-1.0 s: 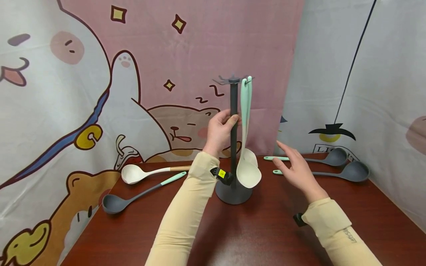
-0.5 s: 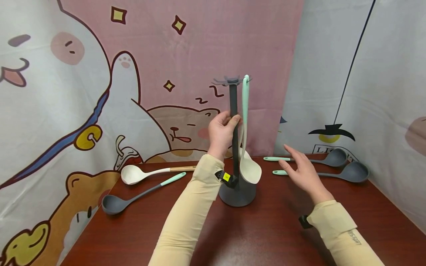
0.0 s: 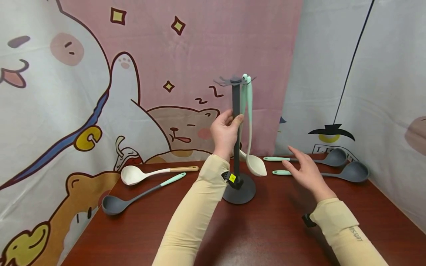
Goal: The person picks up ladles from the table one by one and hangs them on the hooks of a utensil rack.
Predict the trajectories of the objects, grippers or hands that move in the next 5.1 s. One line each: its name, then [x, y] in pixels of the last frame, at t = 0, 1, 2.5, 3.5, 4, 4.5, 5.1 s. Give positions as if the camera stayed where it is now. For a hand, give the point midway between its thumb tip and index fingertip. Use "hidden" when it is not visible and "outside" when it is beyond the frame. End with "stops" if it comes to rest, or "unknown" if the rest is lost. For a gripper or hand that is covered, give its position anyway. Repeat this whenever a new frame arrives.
right hand: [290, 154] [297, 160] [305, 172] [308, 174] [310, 175] stops

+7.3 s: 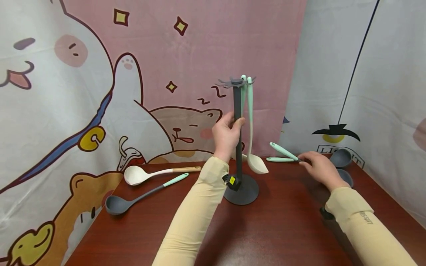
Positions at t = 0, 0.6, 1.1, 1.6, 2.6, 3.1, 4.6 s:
gray ladle with mint handle: [311, 166] [304, 162] [297, 159] [292, 155] [286, 144] [285, 140] [274, 136]
right hand: [302, 162] [299, 158] [295, 155] [291, 149] [287, 138] [286, 136] [274, 130]

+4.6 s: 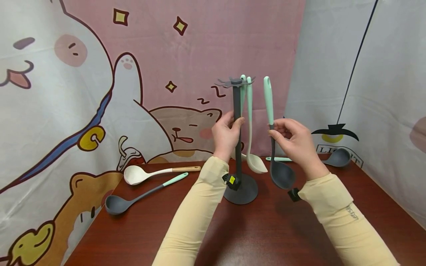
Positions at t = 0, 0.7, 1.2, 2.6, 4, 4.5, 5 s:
gray ladle with mint handle: [273, 136] [266, 136] [263, 137] [253, 137] stops
right hand: [274, 130] [267, 128] [263, 129] [256, 134] [269, 145] [276, 151] [281, 154]

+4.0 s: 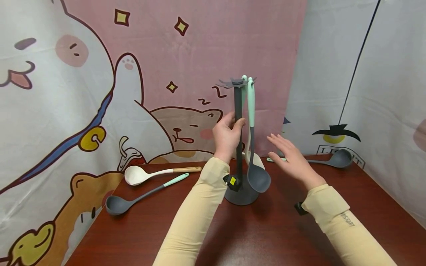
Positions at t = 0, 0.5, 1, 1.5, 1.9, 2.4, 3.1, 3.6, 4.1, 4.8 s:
right hand: [271, 146] [277, 151] [282, 154] [289, 156] [294, 157] [297, 158] [298, 160] [302, 165] [305, 166] [310, 170]

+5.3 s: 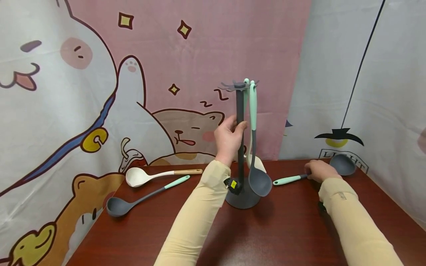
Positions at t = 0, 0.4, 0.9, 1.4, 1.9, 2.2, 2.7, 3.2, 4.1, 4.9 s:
gray ladle with mint handle: [315, 174] [311, 171] [311, 167] [309, 164] [306, 163] [304, 161] [302, 157] [300, 154] [297, 146] [289, 140]
right hand: [312, 178] [306, 173] [305, 168] [303, 162] [301, 160] [300, 159] [302, 155] [300, 151] [299, 144] [292, 141]

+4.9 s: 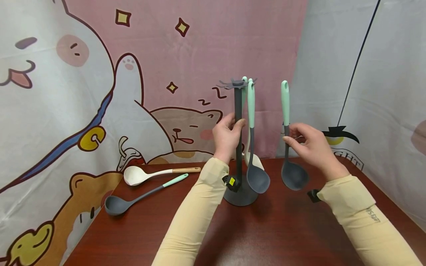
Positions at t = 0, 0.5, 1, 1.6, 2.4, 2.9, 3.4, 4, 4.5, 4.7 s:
gray ladle with mint handle: [287, 138] [277, 137] [265, 139] [256, 143] [249, 146] [245, 148] stops
right hand: [290, 138] [279, 138] [267, 138] [257, 141] [250, 145] [247, 146] [247, 145] [257, 140] [269, 141] [270, 140]

